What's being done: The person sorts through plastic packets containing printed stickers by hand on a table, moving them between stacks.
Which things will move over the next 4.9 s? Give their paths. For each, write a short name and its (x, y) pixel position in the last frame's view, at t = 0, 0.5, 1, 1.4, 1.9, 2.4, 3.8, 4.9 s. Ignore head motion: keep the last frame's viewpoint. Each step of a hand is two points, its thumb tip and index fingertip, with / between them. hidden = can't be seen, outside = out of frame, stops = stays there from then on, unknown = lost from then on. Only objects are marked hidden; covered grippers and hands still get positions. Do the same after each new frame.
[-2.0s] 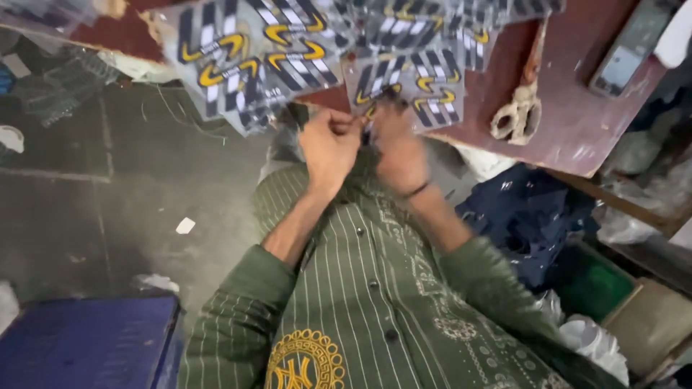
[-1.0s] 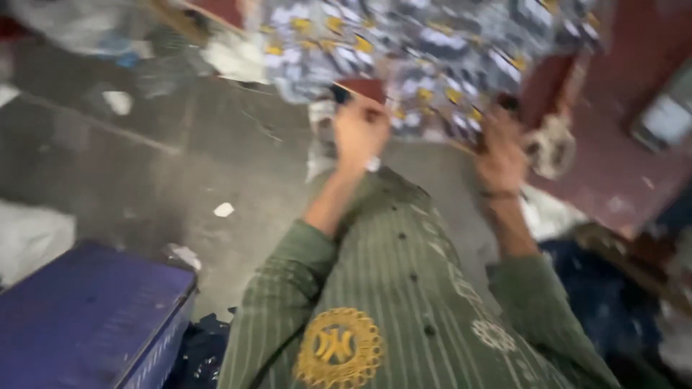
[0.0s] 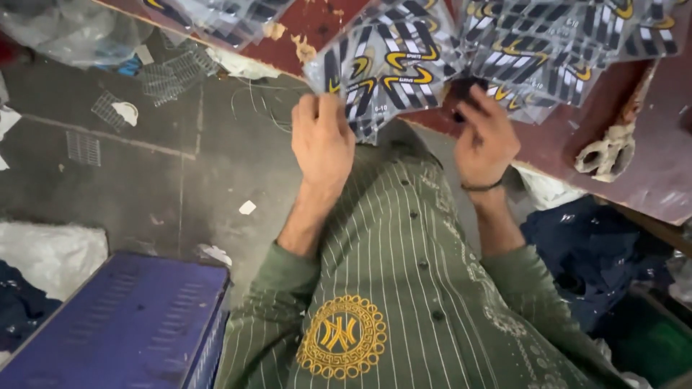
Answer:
small black cloth: (466, 93) (596, 166) (554, 129) (541, 132) (526, 136) (560, 171) (591, 126) (580, 159)
striped sticker packet: (381, 67) (598, 119) (532, 88) (524, 112) (544, 104) (270, 19) hidden hidden
striped sticker packet: hidden (406, 62) (406, 62) (406, 62) (406, 62) (406, 62) (511, 118) hidden
left hand: (344, 119)/(340, 110) (506, 140)/(524, 105) (476, 120)/(473, 115) (473, 115)/(470, 114) (475, 112)/(476, 107) (351, 57)/(339, 50) (488, 116)/(484, 107) (363, 28)/(358, 17)
right hand: (474, 126)/(463, 110) (595, 169)/(600, 160) (512, 120)/(544, 91) (503, 116)/(510, 90) (511, 162)/(507, 136) (570, 178)/(574, 154) (524, 133)/(551, 114) (585, 183)/(583, 173)

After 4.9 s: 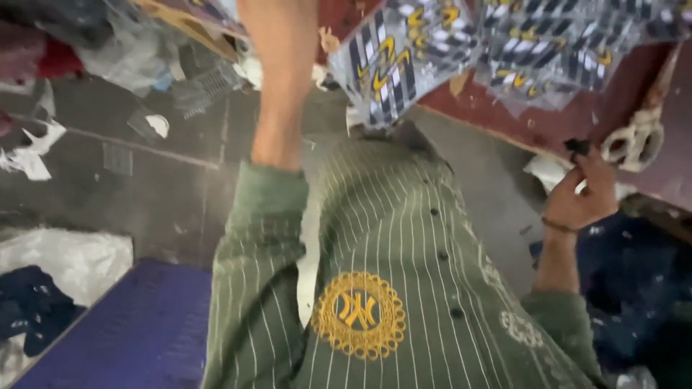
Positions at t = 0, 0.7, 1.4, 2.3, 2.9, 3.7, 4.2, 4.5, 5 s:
small black cloth: (577, 148) (571, 166) (502, 98) (496, 138) (552, 136) (431, 109) (438, 81) (529, 29) hidden
striped sticker packet: (402, 56) (555, 87) (556, 103) (563, 109) outside outside outside outside hidden
striped sticker packet: hidden (428, 62) (428, 62) (428, 62) (428, 62) (426, 54) (414, 59) (502, 21) (632, 82)
striped sticker packet: hidden hidden hidden hidden hidden hidden hidden (409, 64) (415, 48)
left hand: (336, 21)/(331, 12) (462, 70)/(460, 53) (489, 100)/(492, 94) (498, 101)/(498, 92) (380, 75)/(359, 50) (375, 107)/(363, 86) (386, 109)/(354, 96) (381, 109)/(362, 102) (431, 96)/(421, 87)
right hand: (585, 173)/(581, 162) (579, 188)/(581, 182) (521, 132)/(529, 101) (514, 157)/(529, 133) (561, 149)/(561, 144) (432, 134)/(431, 106) (436, 74)/(438, 73) (514, 17)/(515, 15) (568, 126)/(575, 120)

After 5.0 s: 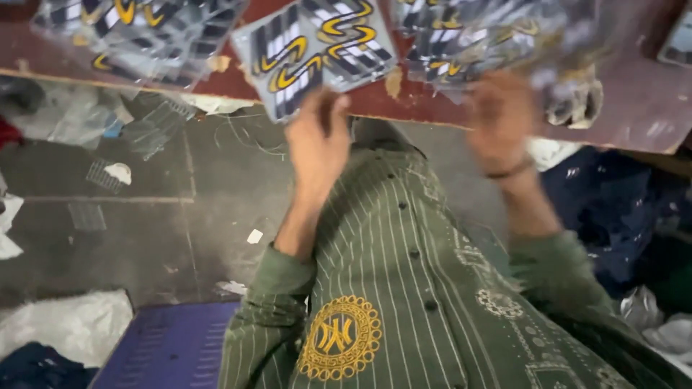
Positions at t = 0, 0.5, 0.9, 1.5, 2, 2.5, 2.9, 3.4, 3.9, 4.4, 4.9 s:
small black cloth: hidden hidden hidden (466, 119) (457, 116) (390, 60) (405, 61) (452, 96) (408, 71) (509, 130) (408, 39)
striped sticker packet: (530, 43) (479, 80) (479, 79) (469, 82) (194, 19) hidden hidden hidden hidden hidden hidden
striped sticker packet: (316, 50) (316, 50) (316, 50) (316, 50) (316, 50) (325, 40) (389, 31) (468, 64) (469, 70) (472, 86) (171, 35)
left hand: (340, 101)/(328, 93) (422, 87)/(421, 80) (417, 91)/(414, 86) (411, 90)/(412, 78) (212, 20)/(200, 25) (297, 95)/(269, 74) (344, 90)/(342, 56) (414, 93)/(412, 90) (412, 99)/(407, 97) (408, 98)/(412, 92) (295, 88)/(270, 79)
right hand: (485, 98)/(489, 90) (441, 107)/(458, 73) (438, 81)/(448, 50) (474, 143)/(468, 123) (473, 123)/(464, 113) (396, 70)/(388, 51) (416, 65)/(414, 50) (430, 123)/(457, 81) (423, 102)/(438, 52) (514, 142)/(512, 128) (427, 48)/(411, 32)

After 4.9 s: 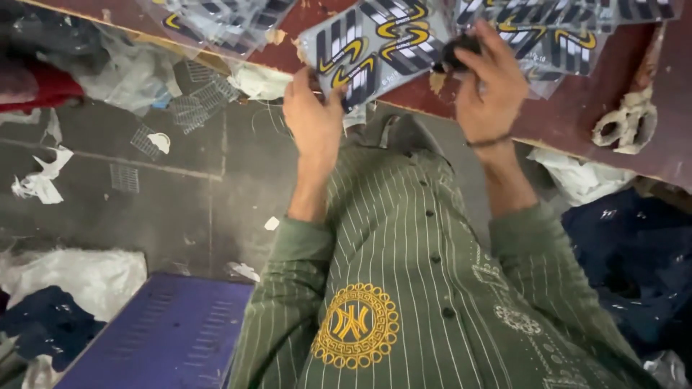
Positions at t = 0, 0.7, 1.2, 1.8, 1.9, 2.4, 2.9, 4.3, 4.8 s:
small black cloth: (461, 54) (420, 76) (397, 90) (412, 94) (432, 94) (461, 100) (471, 67) hidden (401, 90)
striped sticker packet: (374, 45) (377, 53) (398, 46) (401, 45) (402, 46) outside (257, 23) stops
left hand: (341, 83)/(320, 71) (344, 84)/(331, 72) (344, 65)/(324, 39) (371, 85)/(376, 69) (383, 95)/(389, 82) (296, 42)/outside (328, 42)/(302, 14) (326, 86)/(313, 46) (362, 90)/(356, 64)
right hand: (478, 66)/(465, 48) (356, 71)/(366, 34) (414, 120)/(395, 101) (436, 114)/(423, 102) (448, 113)/(438, 105) (474, 116)/(469, 107) (487, 86)/(479, 77) (398, 84)/(377, 68) (426, 121)/(411, 102)

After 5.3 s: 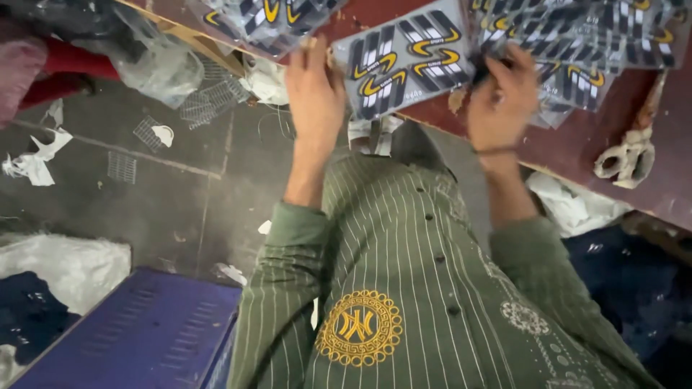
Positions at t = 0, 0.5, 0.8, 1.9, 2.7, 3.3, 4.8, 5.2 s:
small black cloth: (484, 67) (362, 57) (370, 48) (409, 89) (463, 105) (355, 56) (463, 64) (459, 67)
striped sticker packet: (404, 63) (414, 63) (414, 63) (406, 64) (338, 43) (281, 26) hidden hidden
left hand: (332, 62)/(318, 29) (344, 82)/(343, 51) (345, 80)/(340, 45) (353, 76)/(355, 56) unknown
right hand: (482, 88)/(482, 66) (375, 97)/(365, 67) (396, 89)/(378, 55) (419, 125)/(401, 108) (475, 110)/(467, 100) (380, 86)/(381, 58) (462, 103)/(454, 75) (464, 104)/(457, 80)

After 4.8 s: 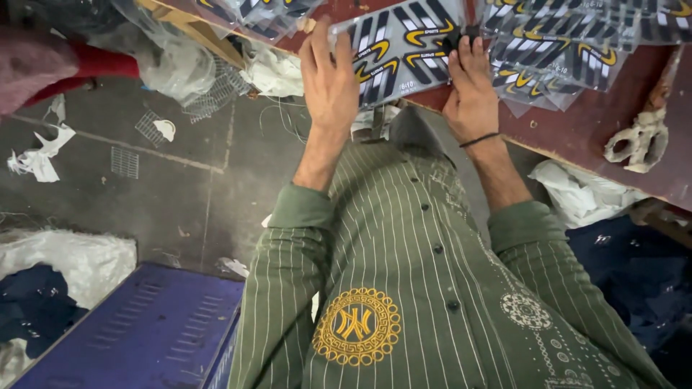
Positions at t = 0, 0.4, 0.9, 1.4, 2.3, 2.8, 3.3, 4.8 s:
small black cloth: (463, 40) (458, 44) (470, 48) (456, 46) (432, 43) (436, 48) (439, 39) (383, 60)
striped sticker packet: (398, 52) (404, 44) outside hidden hidden hidden hidden hidden
striped sticker packet: hidden hidden (395, 43) (399, 44) (394, 44) (400, 47) (400, 38) outside
left hand: (347, 50)/(341, 30) (379, 58)/(375, 39) outside (327, 58)/(329, 22) (328, 51)/(329, 28) (345, 57)/(335, 36) (369, 64)/(356, 41) (340, 49)/(328, 13)
right hand: (462, 83)/(452, 52) (463, 83)/(456, 58) (493, 67)/(485, 57) (403, 69)/(404, 31) (419, 93)/(431, 47) (425, 85)/(435, 55) (444, 70)/(442, 54) (389, 97)/(386, 59)

